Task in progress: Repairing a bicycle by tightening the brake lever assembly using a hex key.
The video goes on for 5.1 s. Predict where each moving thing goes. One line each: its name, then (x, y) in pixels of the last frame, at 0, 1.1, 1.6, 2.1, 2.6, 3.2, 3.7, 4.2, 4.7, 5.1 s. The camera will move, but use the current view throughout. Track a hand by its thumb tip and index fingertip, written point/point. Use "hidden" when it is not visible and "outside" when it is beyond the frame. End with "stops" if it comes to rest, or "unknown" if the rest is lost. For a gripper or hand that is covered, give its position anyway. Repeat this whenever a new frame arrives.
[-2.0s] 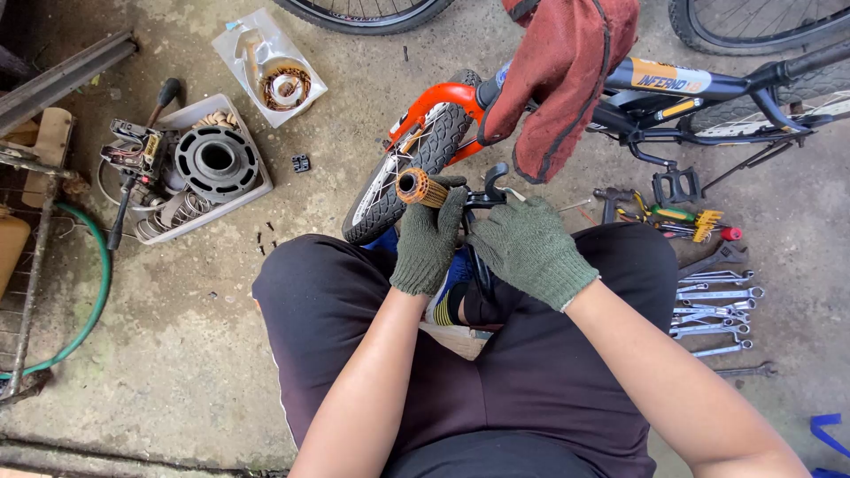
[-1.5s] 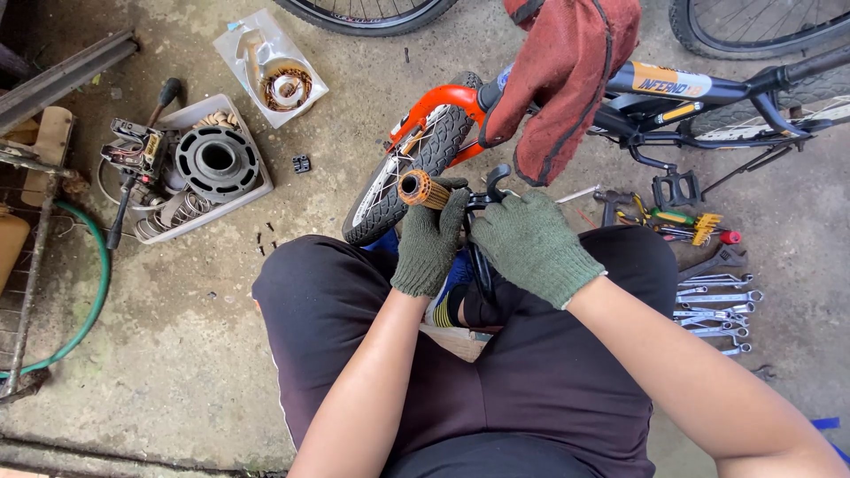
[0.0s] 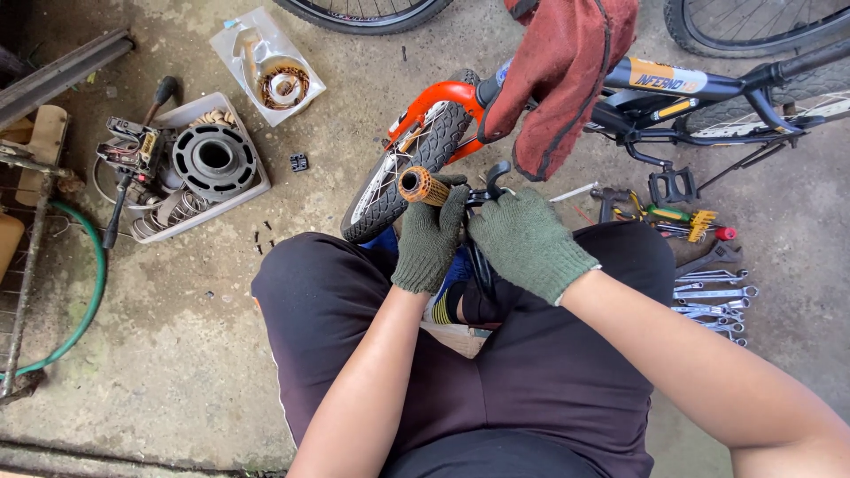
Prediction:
silver hex key: (534, 206) (468, 220) (526, 227) (533, 218) (467, 218) (465, 225) (533, 206) (532, 214) stops
left hand: (472, 195)/(459, 176) (470, 194)/(458, 184) (468, 189)/(458, 182) (451, 185)/(445, 179) (468, 190)/(452, 175) (452, 194)/(449, 179) (471, 190)/(455, 182) stops
right hand: (482, 238)/(481, 219) (467, 239)/(469, 234) (473, 241)/(464, 209) (485, 229)/(479, 222) (471, 235)/(467, 220) (479, 240)/(471, 223) (487, 236)/(476, 218) (482, 232)/(472, 219) (485, 237)/(472, 222) (481, 235)/(477, 226)

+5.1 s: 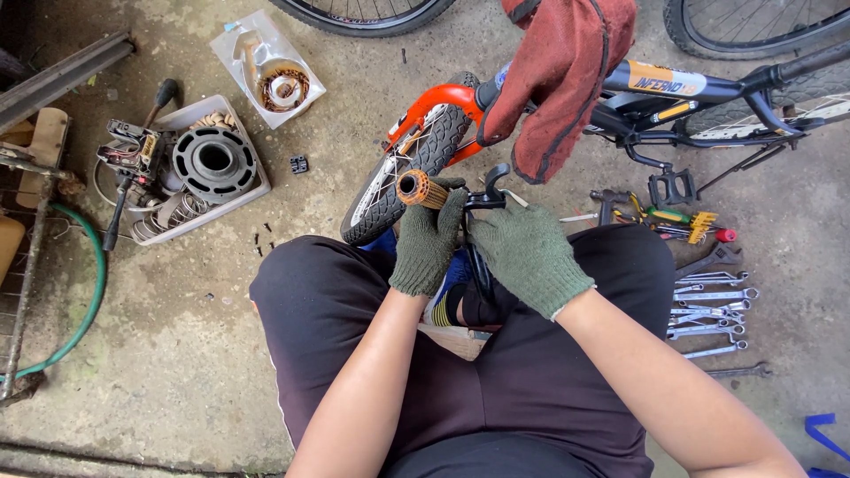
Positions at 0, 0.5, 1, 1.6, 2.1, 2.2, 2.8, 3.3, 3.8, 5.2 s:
black handlebar with orange grip: (452, 212) (452, 210) (449, 209) (453, 209) (454, 205) (455, 207) (470, 212) stops
silver hex key: (534, 222) (533, 217) (469, 221) (490, 226) (496, 194) (498, 194) (513, 202) (511, 213) (511, 202) (542, 219)
black brake lever: (491, 187) (491, 187) (491, 187) (491, 187) (492, 185) (497, 187) (521, 194) stops
left hand: (473, 191)/(457, 183) (465, 193)/(449, 173) (464, 186)/(450, 175) (460, 190)/(456, 177) (443, 182)/(438, 162) (449, 178)/(441, 162) (475, 200)/(479, 186) (487, 194)/(469, 169) (485, 181)/(482, 166) (494, 184)/(473, 178)
right hand: (482, 237)/(478, 228) (475, 237)/(471, 210) (457, 240)/(465, 208) (497, 237)/(497, 222) (484, 204)/(487, 184) (488, 206)/(492, 185) (488, 206)/(501, 190) (498, 219)/(500, 196) (492, 206)/(505, 186) (487, 253)/(477, 218)

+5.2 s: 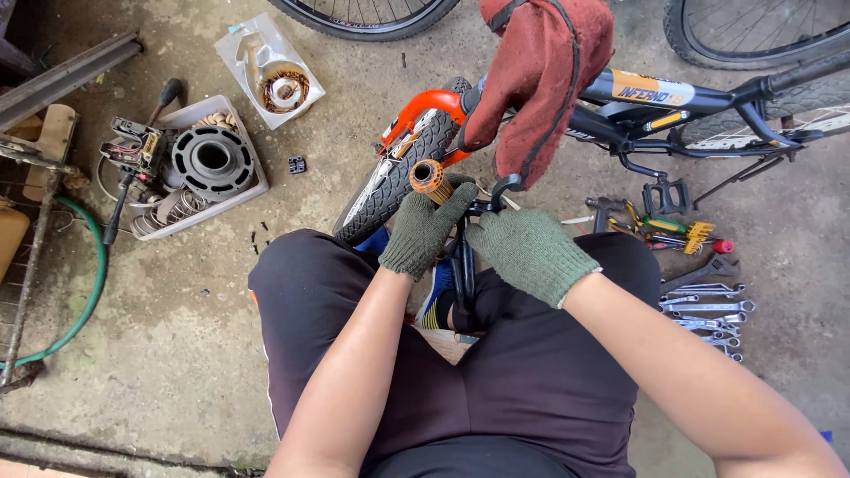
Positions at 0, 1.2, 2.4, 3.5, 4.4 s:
silver hex key: (534, 223) (529, 229) (531, 222) (499, 246) (490, 185)
black brake lever: (499, 194) (492, 193) (489, 189) (478, 184) (472, 173)
left hand: (482, 184)/(464, 179) (465, 198)/(462, 198) (473, 187)/(455, 182) (457, 180)/(445, 175) (459, 178)/(452, 169)
right hand: (479, 254)/(471, 220) (485, 242)/(478, 231) (466, 251)/(473, 218) (457, 244)/(462, 226) (478, 206)/(482, 190)

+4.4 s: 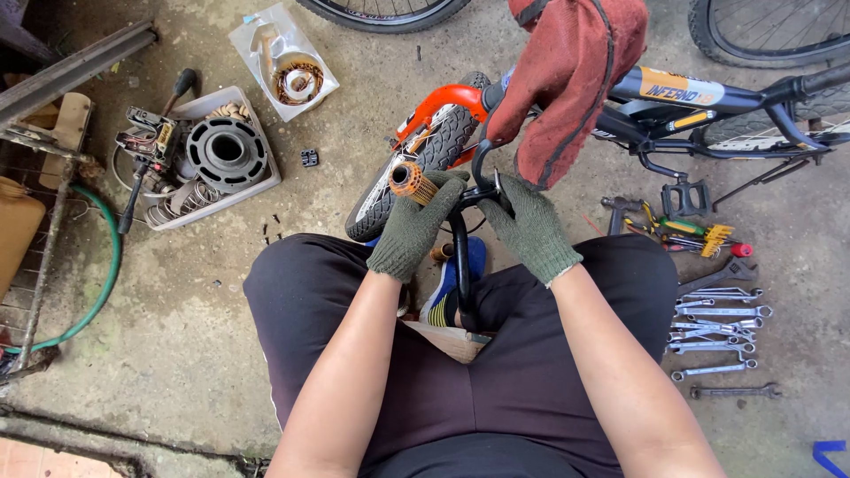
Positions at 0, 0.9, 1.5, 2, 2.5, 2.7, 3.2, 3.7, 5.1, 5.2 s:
silver hex key: (498, 185) (508, 202) (504, 213) (506, 217) (509, 216) (524, 216) (508, 248) (528, 233) (462, 226) (459, 229)
black brake lever: (479, 173) (491, 190) (492, 203) (493, 202) (495, 201) (491, 199) (493, 193) stops
left hand: (467, 179)/(460, 169) (459, 184)/(468, 185) (454, 176)/(465, 185) (460, 190)/(466, 171) (465, 190)/(468, 191) (460, 181)/(460, 177) stops
right hand: (485, 206)/(489, 190) (493, 223)/(503, 195) (472, 221)/(503, 199) (469, 229)/(492, 205) (483, 213)/(509, 198) (507, 219)/(525, 194) (472, 251)/(469, 236) (477, 240)/(469, 226) (465, 237)/(463, 226) (462, 246)/(460, 234)

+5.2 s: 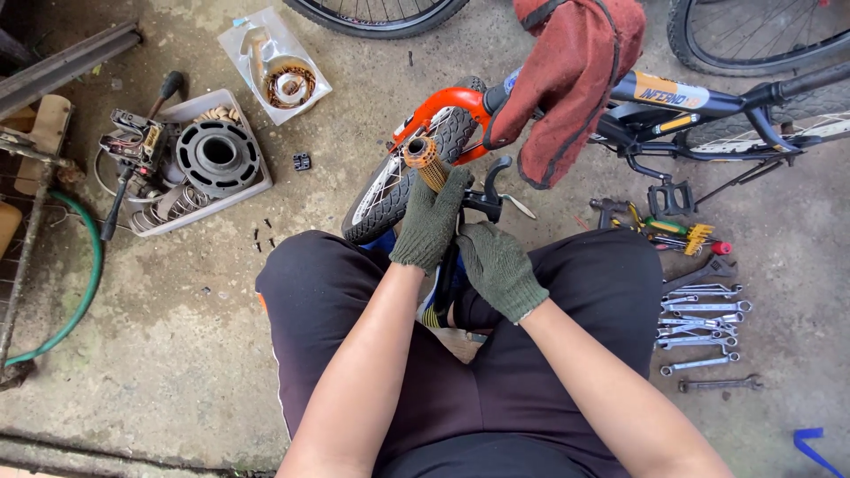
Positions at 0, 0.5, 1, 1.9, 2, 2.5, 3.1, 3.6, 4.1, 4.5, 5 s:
silver hex key: (461, 227) (530, 224) (535, 218) (452, 230) (455, 227) (524, 227) (538, 215) (526, 234) (517, 234) (463, 219) (531, 222)
right hand: (464, 243)/(461, 232) (462, 241)/(468, 216) (491, 234)/(482, 225) (455, 247)/(454, 242) (459, 238)/(458, 232) (477, 232)/(473, 222) (483, 226)/(486, 226) (474, 233)/(472, 218) (474, 235)/(471, 220) (461, 236)/(457, 224) (478, 233)/(474, 220)

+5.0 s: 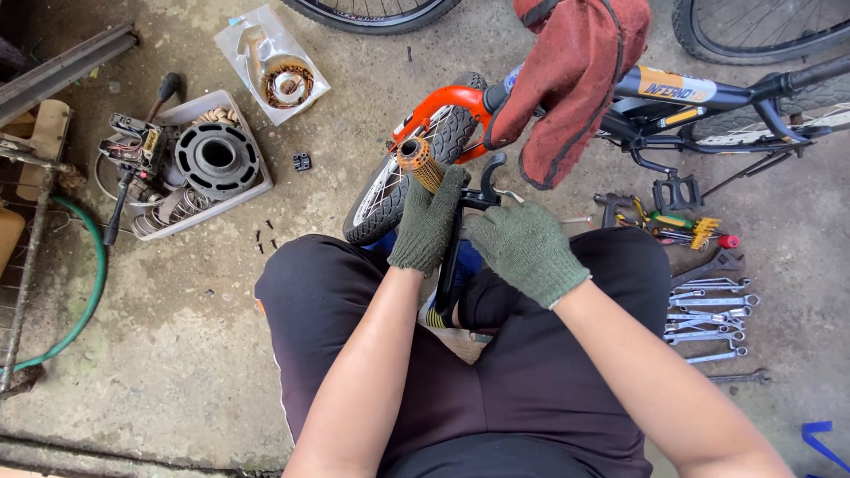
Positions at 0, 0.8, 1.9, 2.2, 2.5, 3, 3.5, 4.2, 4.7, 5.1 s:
silver hex key: (531, 222) (534, 214) (462, 220) (455, 227) (461, 221) (531, 220) (529, 235) (457, 225) (531, 213) (537, 211)
left hand: (461, 173)/(455, 168) (449, 190)/(464, 179) (460, 175)/(454, 166) (452, 176)/(451, 156) (457, 175)/(454, 161) (463, 176)/(461, 177) (466, 181)/(466, 182) (454, 174)/(456, 178) (465, 181)/(458, 166) (463, 183)/(455, 164)
right hand: (478, 233)/(473, 221) (483, 227)/(475, 223) (463, 234)/(461, 223) (458, 244)/(461, 241) (471, 237)/(469, 223) (478, 232)/(471, 197) (476, 235)/(477, 231) (462, 245)/(462, 233) (479, 232)/(477, 233) (489, 227)/(489, 230)

